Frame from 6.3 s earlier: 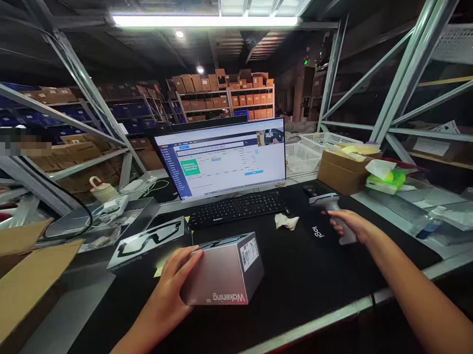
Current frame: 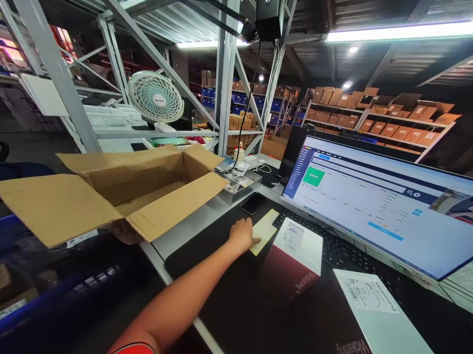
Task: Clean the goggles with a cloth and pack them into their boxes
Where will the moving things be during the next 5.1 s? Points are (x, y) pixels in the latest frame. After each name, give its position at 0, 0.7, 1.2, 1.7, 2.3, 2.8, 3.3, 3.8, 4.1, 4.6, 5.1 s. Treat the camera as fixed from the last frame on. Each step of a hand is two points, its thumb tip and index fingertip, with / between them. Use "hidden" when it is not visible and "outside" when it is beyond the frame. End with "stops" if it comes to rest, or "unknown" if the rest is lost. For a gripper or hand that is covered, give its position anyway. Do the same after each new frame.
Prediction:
yellow sticker sheet: (264, 230) (263, 230) (259, 231) (257, 238) (259, 235) (263, 220) (263, 220) (264, 223) stops
left hand: (260, 227)/(254, 222) (259, 232)/(255, 224) (250, 215)/(247, 211) (223, 199)/(221, 196) (247, 207)/(246, 210) (260, 216)/(257, 215) (250, 207)/(255, 214) (253, 214)/(255, 216) (255, 212)/(256, 215) stops

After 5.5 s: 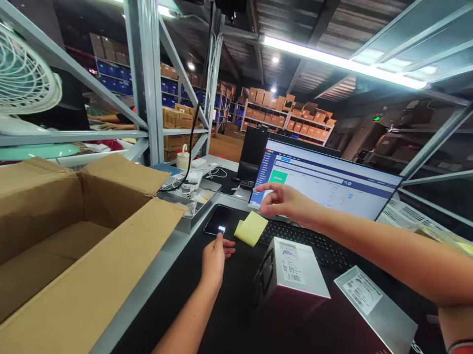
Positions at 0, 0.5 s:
right hand: (260, 212)/(256, 193) (304, 259)/(298, 224)

